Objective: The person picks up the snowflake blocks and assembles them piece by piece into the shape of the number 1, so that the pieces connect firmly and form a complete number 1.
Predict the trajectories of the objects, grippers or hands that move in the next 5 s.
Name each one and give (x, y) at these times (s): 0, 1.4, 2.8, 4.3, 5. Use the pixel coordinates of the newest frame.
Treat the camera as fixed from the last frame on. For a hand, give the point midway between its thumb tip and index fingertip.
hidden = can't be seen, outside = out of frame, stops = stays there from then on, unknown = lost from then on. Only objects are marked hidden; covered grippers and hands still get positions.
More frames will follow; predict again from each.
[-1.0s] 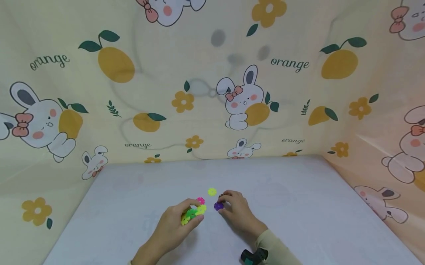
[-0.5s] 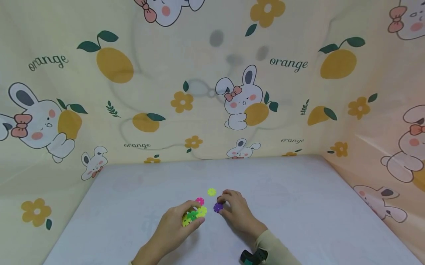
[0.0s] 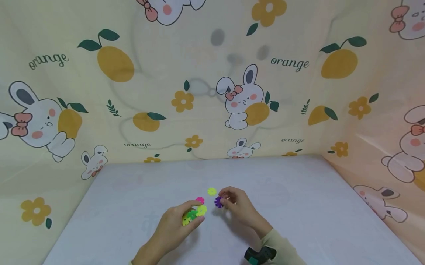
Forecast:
purple snowflake block: (219, 202) (210, 202) (207, 205) (203, 202) (197, 203)
left hand: (208, 210) (209, 210) (209, 210) (204, 200) (204, 205)
right hand: (223, 198) (214, 200) (212, 202) (209, 199) (210, 196)

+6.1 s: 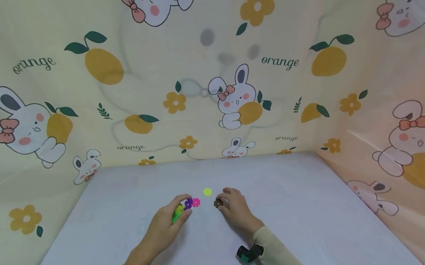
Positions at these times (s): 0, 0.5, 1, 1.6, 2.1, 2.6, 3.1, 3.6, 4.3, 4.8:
green and yellow snowflake block chain: (177, 213) (180, 215) (180, 215) (182, 217) stops
purple snowflake block: (188, 203) (191, 205) (190, 204) (194, 208) (196, 210) (196, 211) (196, 211) (197, 210) (195, 209) (191, 205)
brown snowflake block: (218, 202) (218, 202) (213, 196) (207, 199) (205, 202) (203, 205) (201, 205) (202, 205) (201, 203) (195, 197)
left hand: (197, 202) (200, 204) (199, 204) (201, 207) (202, 210) (203, 211) (202, 211) (203, 211) (203, 208) (200, 203)
right hand: (221, 203) (222, 201) (218, 195) (212, 196) (209, 199) (207, 201) (206, 202) (204, 202) (207, 198) (209, 197)

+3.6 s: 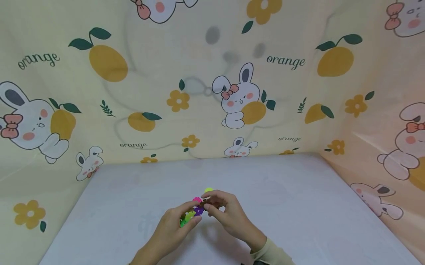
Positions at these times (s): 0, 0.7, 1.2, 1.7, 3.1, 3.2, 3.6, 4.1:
green and yellow snowflake block chain: (187, 218) (186, 217) (183, 217) (182, 217) (177, 217) stops
purple snowflake block: (199, 210) (197, 209) (193, 204) (191, 203) (187, 211) stops
brown snowflake block: (205, 205) (203, 203) (197, 196) (195, 197) (193, 204) stops
left hand: (205, 210) (205, 207) (202, 202) (196, 196) (200, 203) stops
right hand: (206, 201) (209, 197) (212, 196) (214, 193) (199, 206) (199, 206) (199, 204) (201, 203)

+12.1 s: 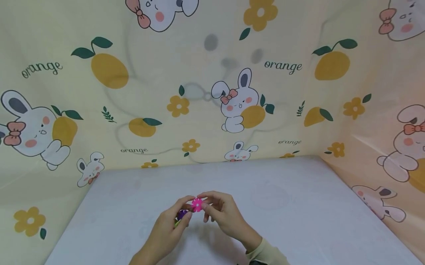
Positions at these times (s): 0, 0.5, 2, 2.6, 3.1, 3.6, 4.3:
yellow snowflake block: hidden hidden (210, 195) (213, 202) (218, 203) (214, 199) (206, 199)
right hand: (202, 201) (201, 205) (213, 196) (217, 202) (222, 200) (218, 194) (210, 195)

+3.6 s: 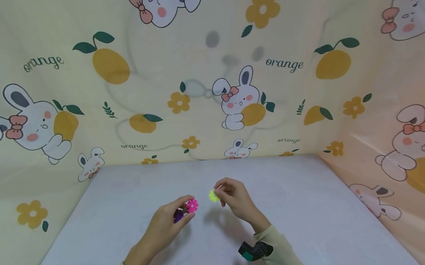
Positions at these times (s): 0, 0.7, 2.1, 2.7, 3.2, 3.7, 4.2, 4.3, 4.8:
green and yellow snowflake block chain: hidden hidden hidden hidden hidden hidden (163, 246) (166, 244) (174, 232)
yellow snowflake block: (214, 195) (206, 195) (199, 200) (197, 201) (198, 201) (197, 201) (195, 197) (195, 196) (191, 192)
right hand: (218, 191) (210, 192) (205, 198) (204, 199) (205, 199) (205, 200) (202, 194) stops

